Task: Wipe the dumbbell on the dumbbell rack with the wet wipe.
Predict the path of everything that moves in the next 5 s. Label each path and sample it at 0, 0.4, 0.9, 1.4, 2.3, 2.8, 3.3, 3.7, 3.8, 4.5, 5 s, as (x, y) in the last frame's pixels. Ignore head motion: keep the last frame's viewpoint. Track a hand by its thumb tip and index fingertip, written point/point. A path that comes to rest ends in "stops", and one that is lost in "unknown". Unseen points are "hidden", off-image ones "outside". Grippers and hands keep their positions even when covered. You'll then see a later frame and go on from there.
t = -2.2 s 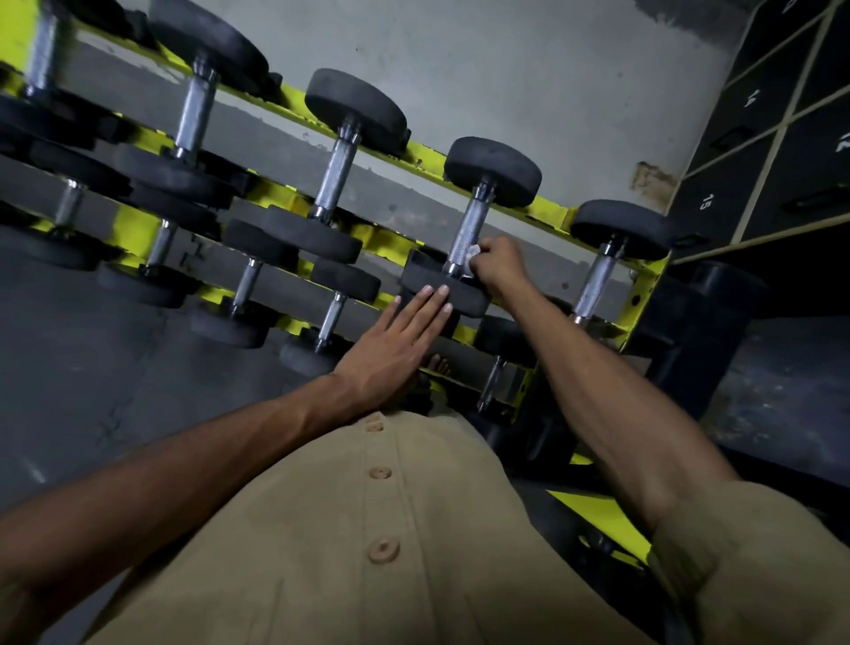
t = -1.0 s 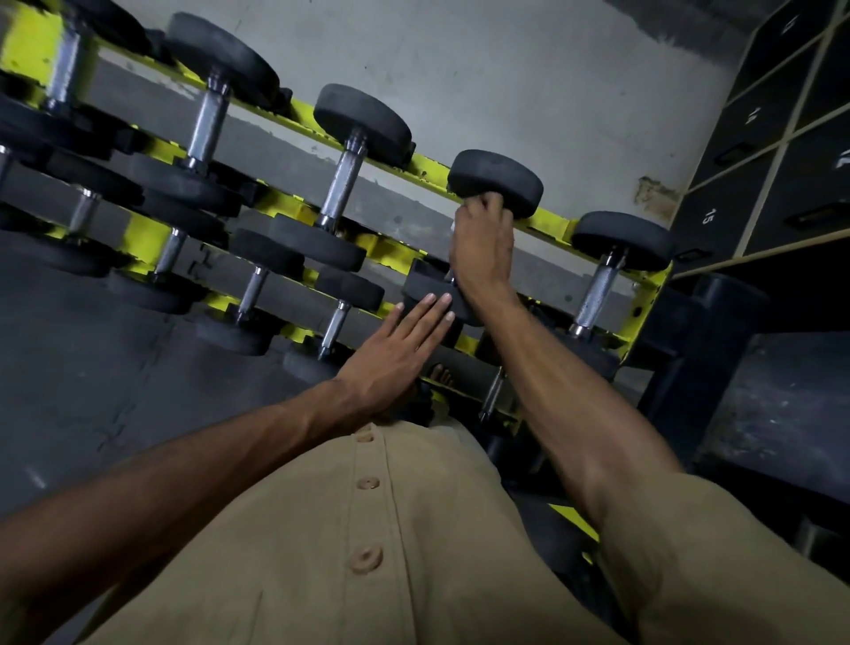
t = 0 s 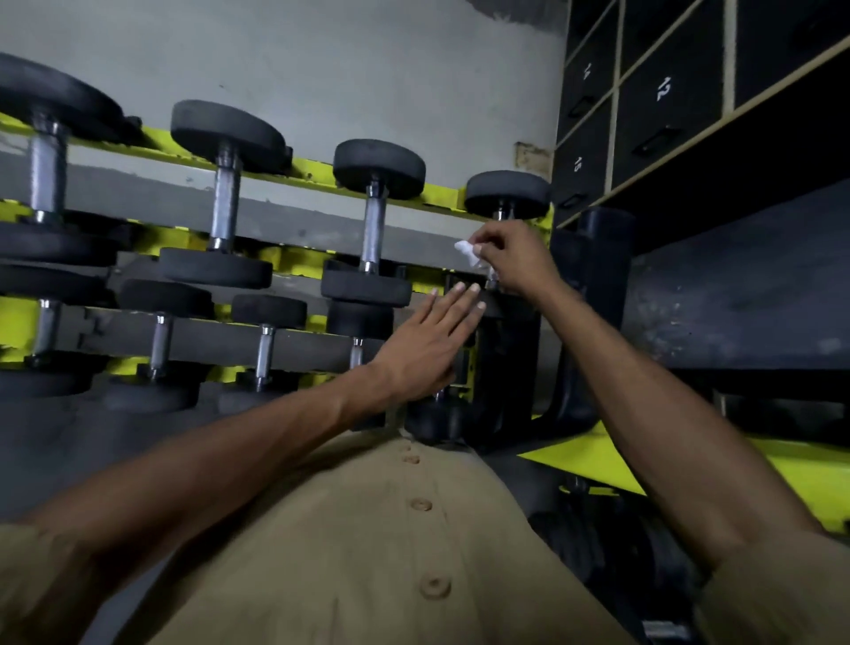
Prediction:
white wet wipe: (469, 251) (473, 285) (493, 287) (505, 278) (487, 239) (494, 247) (487, 261) (494, 217) (493, 221) (510, 239) (489, 232)
left hand: (449, 362)/(471, 298) (490, 373)/(506, 311) (505, 377)/(508, 313) (491, 372)/(509, 310) (495, 368)/(510, 311) (490, 370)/(509, 312) (484, 366)/(506, 311) (481, 365)/(505, 312) (481, 363)/(504, 311) (480, 366)/(500, 311) (496, 366)/(504, 316)
right hand: (470, 246)/(468, 253) (493, 279)/(488, 287) (506, 284)/(504, 289) (505, 287)/(504, 279) (509, 256)/(500, 241) (503, 263)/(487, 256) (502, 284)/(491, 284) (505, 250)/(496, 245) (505, 251)/(496, 246) (522, 249)/(509, 227) (512, 235)/(507, 219)

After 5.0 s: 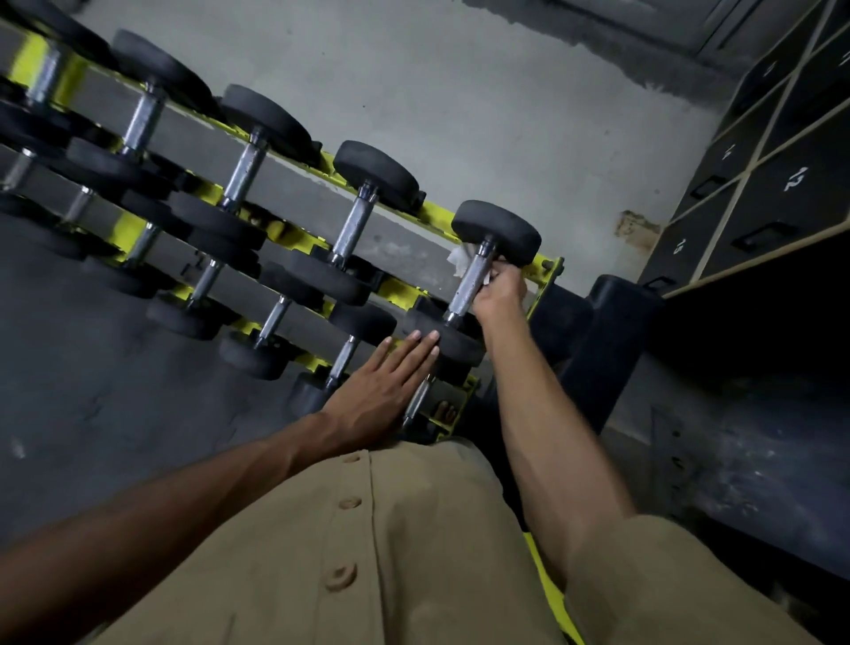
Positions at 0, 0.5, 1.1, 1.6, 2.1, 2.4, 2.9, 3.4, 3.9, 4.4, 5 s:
white wet wipe: (465, 262) (498, 256) (467, 287) (442, 311) (460, 313) (460, 312) (462, 312) (447, 321) (458, 293) (469, 266) (461, 303)
left hand: (400, 391)/(430, 344) (397, 399)/(428, 342) (404, 392)/(430, 342) (405, 395)/(430, 342) (408, 395)/(429, 343) (406, 393)/(428, 342) (406, 395)/(429, 343) (411, 393)/(429, 342) (409, 394)/(428, 341) (409, 394)/(429, 342) (417, 393)/(447, 342)
right hand: (489, 272)/(488, 255) (490, 297)/(485, 257) (442, 308)/(443, 315) (459, 318)/(450, 324) (465, 322)/(469, 321) (466, 324)/(457, 323) (459, 329)/(449, 317) (460, 322)/(446, 318) (434, 306)/(435, 313) (498, 279)/(472, 256) (477, 313)/(467, 300)

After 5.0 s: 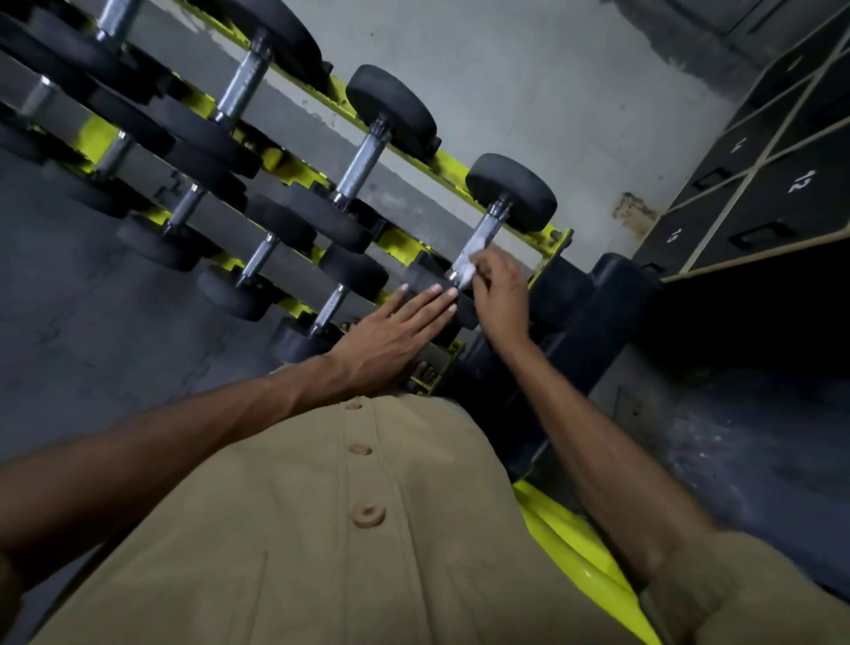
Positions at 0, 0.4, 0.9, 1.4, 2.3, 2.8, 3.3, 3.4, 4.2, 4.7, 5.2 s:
white wet wipe: (467, 263) (483, 242) (465, 265) (455, 251) (487, 255) (465, 272) (465, 280) (463, 275) (437, 267) (454, 255) (460, 251)
left hand: (413, 349)/(450, 302) (409, 348)/(450, 303) (408, 355)/(449, 301) (410, 351)/(449, 302) (408, 350)/(448, 301) (404, 352)/(449, 302) (410, 353)/(451, 301) (405, 345)/(449, 300) (390, 340)/(437, 303) (392, 344)/(437, 304) (409, 351)/(444, 306)
right hand: (482, 276)/(474, 261) (483, 261)/(477, 244) (463, 269)/(476, 264) (472, 267)/(457, 258) (481, 262)/(483, 253) (475, 269)/(458, 269) (460, 281)/(461, 289) (457, 276)/(462, 282) (439, 260)/(449, 261) (459, 258)/(462, 257) (484, 231)/(477, 233)

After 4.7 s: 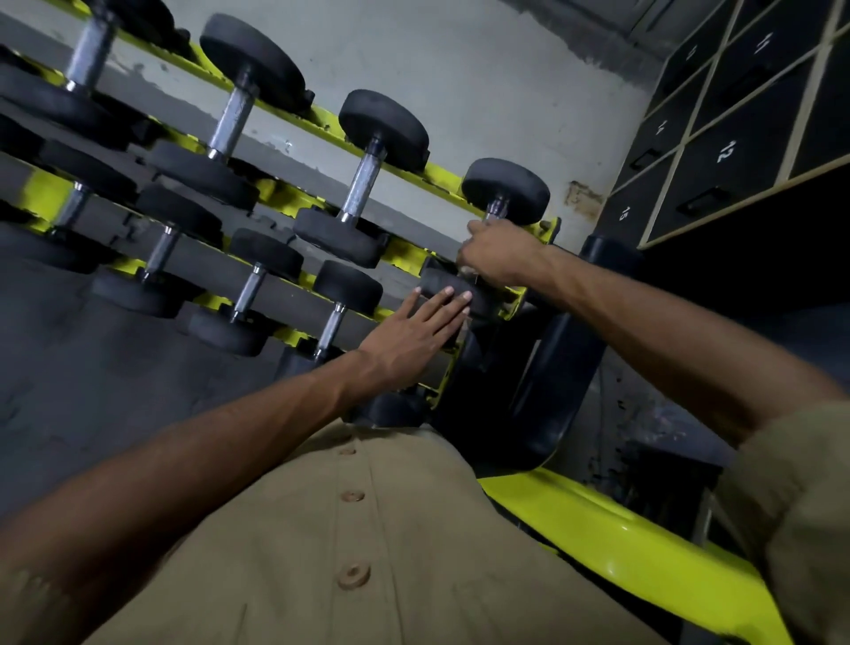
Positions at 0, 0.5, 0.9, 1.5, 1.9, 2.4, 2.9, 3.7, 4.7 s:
white wet wipe: (467, 255) (471, 251) (474, 248) (499, 247) (481, 271) (453, 248) (93, 271) outside outside
left hand: (424, 348)/(463, 303) (443, 352)/(469, 304) (450, 342)/(475, 293) (447, 349)/(472, 295) (448, 355)/(472, 296) (408, 341)/(424, 275) (91, 349)/(52, 287) outside outside
right hand: (474, 257)/(474, 256) (492, 229)/(484, 232) (491, 252)/(468, 248) (504, 242)/(502, 238) (481, 270)/(468, 274) (457, 245)/(449, 247) (105, 267)/(84, 270) outside outside

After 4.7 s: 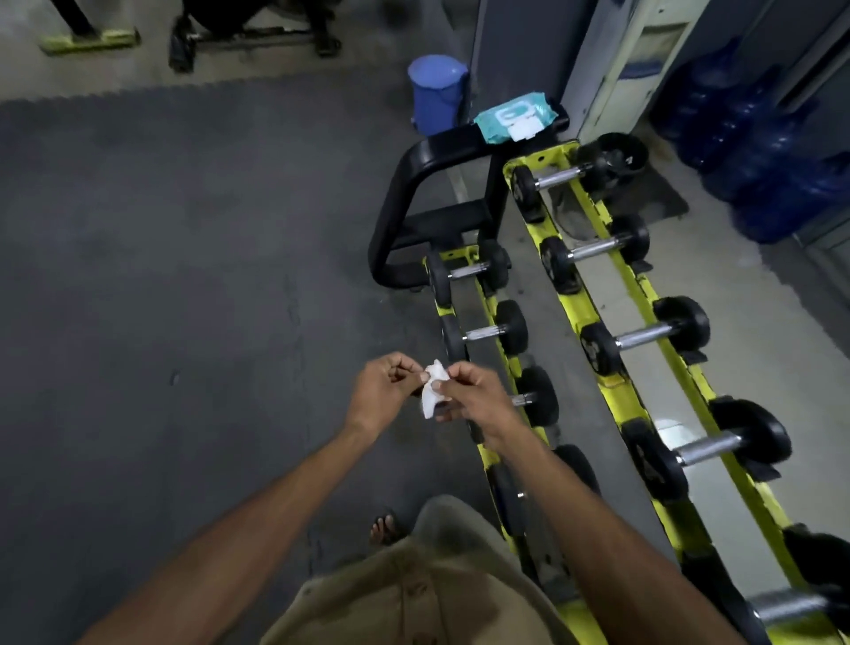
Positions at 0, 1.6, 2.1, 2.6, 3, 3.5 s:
white wet wipe: (434, 387) (454, 260) (455, 265) (452, 270) (449, 275) (449, 280)
left hand: (421, 377)/(419, 377) (408, 275)/(438, 260) (405, 278)/(437, 260) stops
right hand: (434, 385)/(440, 386) (457, 268)/(453, 261) (451, 274)/(448, 271) (450, 276)/(448, 273) (452, 283)/(450, 277) (452, 286)/(451, 282)

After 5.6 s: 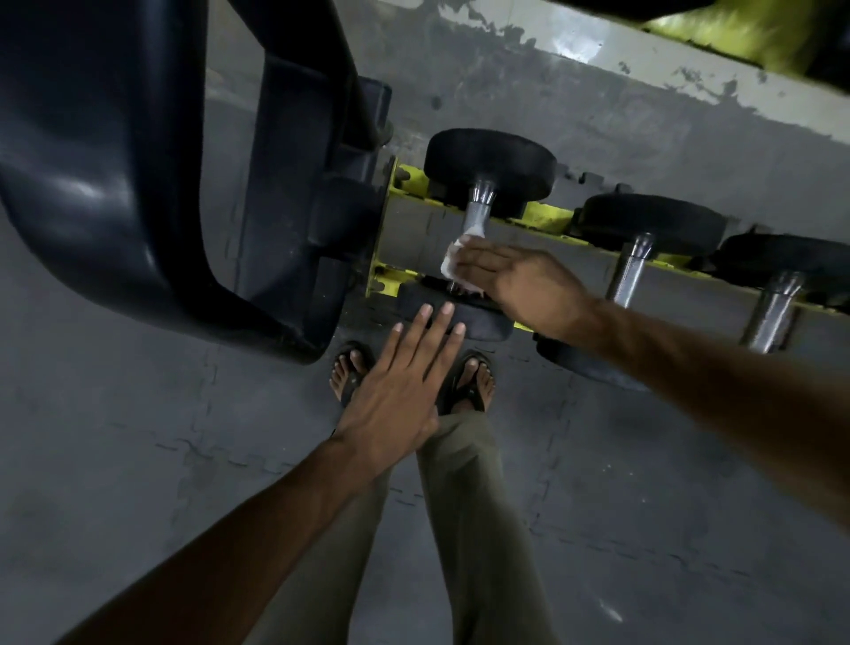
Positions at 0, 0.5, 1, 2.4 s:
white wet wipe: (458, 257) (455, 235) (497, 208) (449, 255)
right hand: (487, 272)/(451, 258) (488, 222)/(470, 216) (501, 212)/(489, 217) (484, 286)/(452, 269)

